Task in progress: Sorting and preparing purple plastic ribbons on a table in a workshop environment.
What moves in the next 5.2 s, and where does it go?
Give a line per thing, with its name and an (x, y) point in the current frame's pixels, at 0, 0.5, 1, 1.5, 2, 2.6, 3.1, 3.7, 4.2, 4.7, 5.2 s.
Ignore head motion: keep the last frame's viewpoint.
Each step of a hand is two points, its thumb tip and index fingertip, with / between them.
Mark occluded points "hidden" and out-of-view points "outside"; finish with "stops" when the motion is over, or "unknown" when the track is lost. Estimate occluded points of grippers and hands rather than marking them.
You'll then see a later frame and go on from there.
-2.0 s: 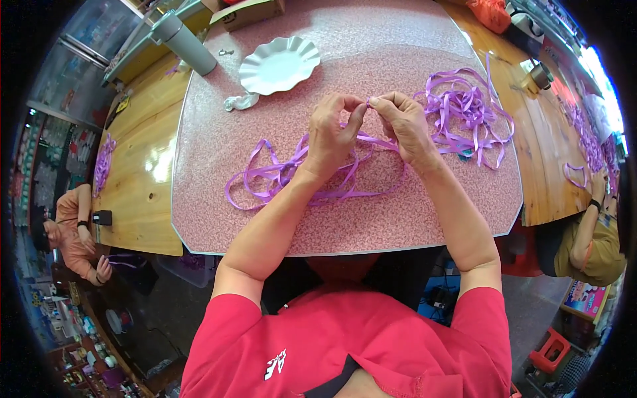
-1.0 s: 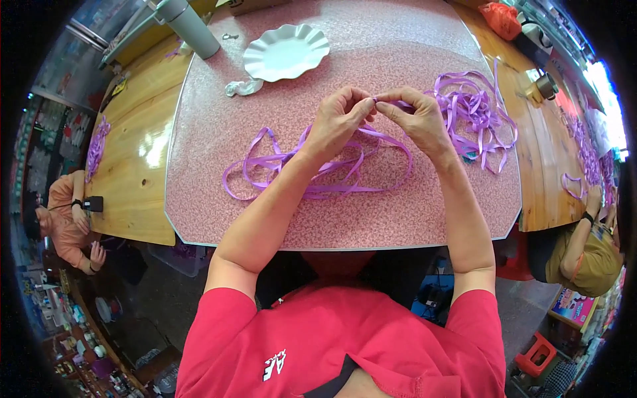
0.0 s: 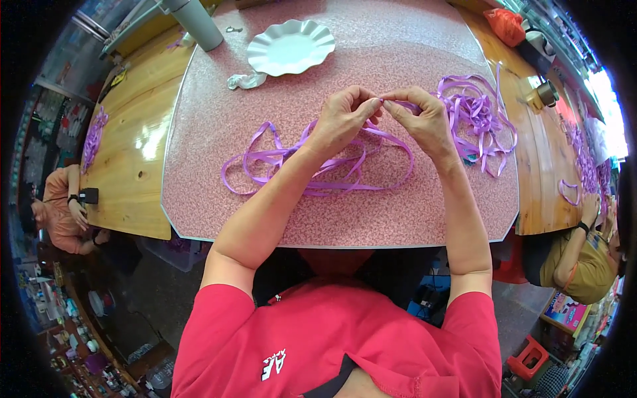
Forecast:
knotted purple ribbon strand: (382, 100) (381, 101) (383, 102) (381, 103) (378, 102) (379, 101) (376, 103) (383, 112) (504, 81) (562, 93) (490, 144)
left hand: (378, 101)/(378, 105) (377, 100)/(377, 104) (377, 102)/(375, 108) (376, 101)/(374, 108) (374, 101)/(370, 108) (375, 100)/(372, 105) (370, 98)/(369, 103) (379, 119)/(378, 111) (415, 105)/(412, 86) (548, 95)/(541, 87) (407, 94)/(401, 90)
right hand: (389, 106)/(387, 97) (385, 105)/(383, 98) (387, 107)/(388, 101) (388, 109)/(385, 98) (385, 107)/(383, 98) (384, 107)/(383, 97) (384, 107)/(382, 104) (387, 114)/(386, 113) (508, 71)/(497, 68) unknown

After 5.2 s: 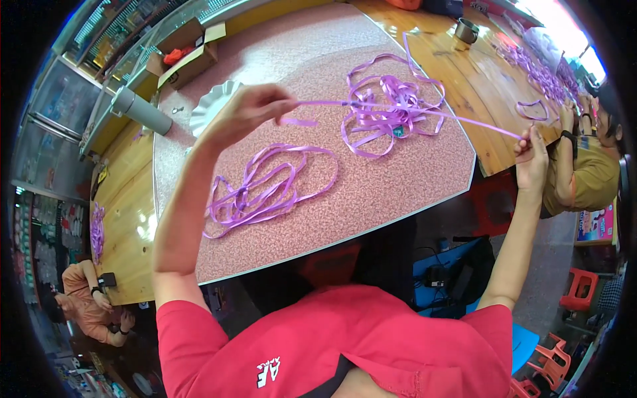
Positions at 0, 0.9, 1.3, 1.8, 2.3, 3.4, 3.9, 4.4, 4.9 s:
knotted purple ribbon strand: (398, 108) (260, 183) (259, 208) (272, 212) (278, 213) (298, 188) (294, 195) (294, 192) (301, 190)
left hand: (293, 110)/(295, 108) (256, 196)/(262, 195) (247, 209)/(257, 214) (261, 217)/(264, 205) (272, 218)/(268, 212) (299, 207)/(298, 202) (264, 209)/(272, 206) (286, 204)/(284, 200) (295, 205)/(293, 200)
right hand: (534, 129)/(529, 123) (265, 191)/(255, 173) (272, 212)/(265, 200) (285, 212)/(280, 207) (289, 214)/(285, 205) (301, 185)/(305, 197) (317, 184)/(313, 175) (305, 194)/(305, 193) (305, 191)/(302, 192)

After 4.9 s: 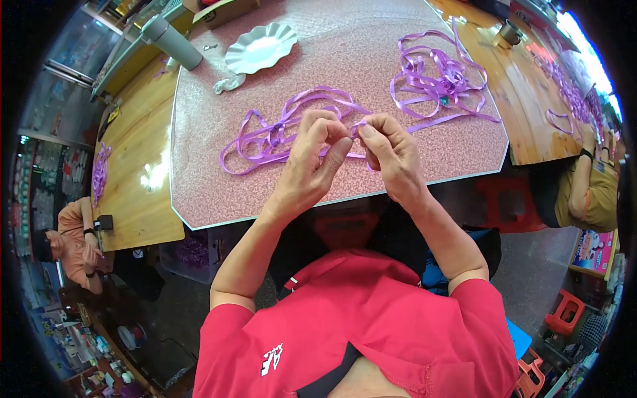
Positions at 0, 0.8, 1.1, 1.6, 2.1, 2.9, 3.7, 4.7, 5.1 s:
knotted purple ribbon strand: (356, 127) (370, 116) (369, 117) (359, 123) (361, 125) (359, 121) (357, 119) (356, 124) (353, 125)
left hand: (347, 142)/(345, 137) (366, 136)/(358, 123) (361, 136)/(356, 128) (352, 119)/(355, 115) (355, 129)/(354, 122) (355, 128)/(349, 120) (352, 125)/(345, 118) (347, 129)/(346, 123) (346, 129)/(343, 121)
right hand: (361, 129)/(355, 130) (376, 117)/(371, 115) (378, 118)/(371, 116) (367, 130)/(366, 123) (366, 134)/(366, 128) (369, 119)/(363, 123) (369, 121)/(360, 121) (369, 119)/(364, 125) (361, 129)/(356, 121)

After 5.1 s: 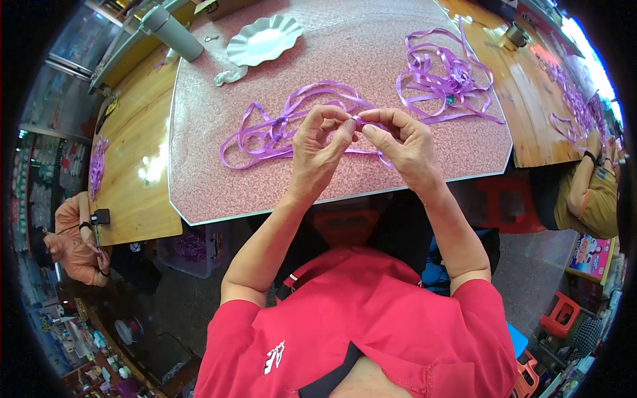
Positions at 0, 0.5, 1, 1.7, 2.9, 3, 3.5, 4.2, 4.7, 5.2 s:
knotted purple ribbon strand: (358, 121) (360, 120) (363, 120) (361, 123) (358, 127) (358, 128) (369, 127) (385, 121) (345, 131) (343, 133)
left hand: (351, 125)/(348, 117) (354, 128)/(347, 118) (361, 132)/(361, 116) (357, 132)/(354, 109) (346, 128)/(341, 120) (343, 126)/(338, 116) (356, 125)/(359, 100) (320, 122)/(319, 123) (335, 124)/(334, 128) (331, 123)/(334, 132)
right hand: (367, 126)/(361, 118) (372, 127)/(367, 121) (373, 122)/(366, 122) (372, 122)/(366, 129) (368, 132)/(365, 132) (368, 134)/(365, 133) (382, 131)/(381, 129) (429, 118)/(422, 113) (352, 140)/(347, 115) (352, 141)/(350, 127)

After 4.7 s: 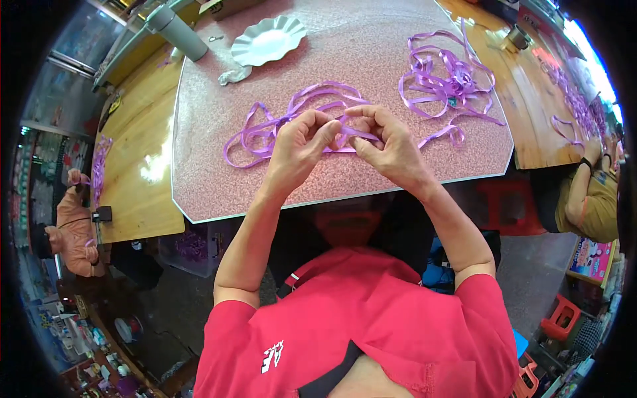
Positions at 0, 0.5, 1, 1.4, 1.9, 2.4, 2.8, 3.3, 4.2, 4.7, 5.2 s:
knotted purple ribbon strand: (348, 130) (347, 133) (353, 131) (350, 141) (343, 140) (361, 128) (355, 126) (356, 130) (356, 132) (354, 130) (350, 124)
left hand: (339, 124)/(338, 128) (335, 123)/(338, 131) (341, 128)/(346, 122) (344, 145)/(343, 139) (321, 150)/(324, 146) (357, 142)/(357, 134) (353, 146)/(350, 137) (342, 127)/(349, 130) (343, 131)/(347, 127) (349, 132)/(345, 116) (344, 128)/(328, 108)
right hand: (355, 140)/(350, 115) (355, 140)/(353, 127) (360, 137)/(360, 131) (360, 144)/(360, 137) (368, 144)/(367, 140) (366, 129)/(364, 139) (356, 127)/(355, 134) (360, 134)/(362, 133) (361, 142)/(363, 135) (360, 136)/(363, 129) (358, 129)/(361, 124)

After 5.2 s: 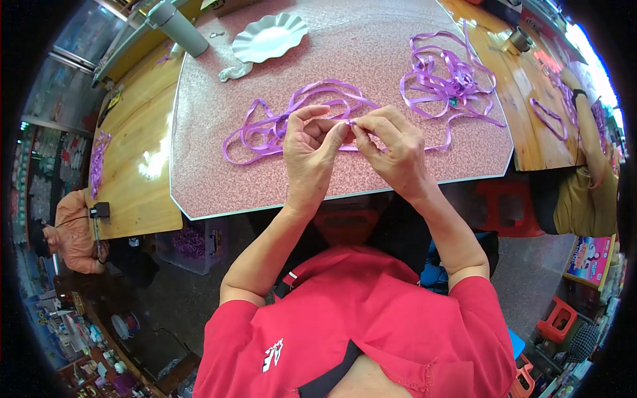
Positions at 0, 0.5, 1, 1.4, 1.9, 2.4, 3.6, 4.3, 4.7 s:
knotted purple ribbon strand: (350, 122) (356, 123) (357, 126) (356, 124) (357, 128) (359, 127) (362, 134) stops
left hand: (345, 126)/(329, 106) (349, 129)/(347, 115) (350, 132)/(349, 122) (349, 133)/(352, 124) (350, 135)/(345, 126) (353, 133)/(348, 127) (359, 140)/(355, 133) stops
right hand: (358, 127)/(362, 123) (365, 120)/(359, 125) (363, 121)/(358, 128) (361, 119)/(357, 128) (362, 127)/(357, 127) (370, 135)/(369, 128) (369, 135)/(367, 130) (366, 138)/(368, 136) (363, 136)/(366, 133)

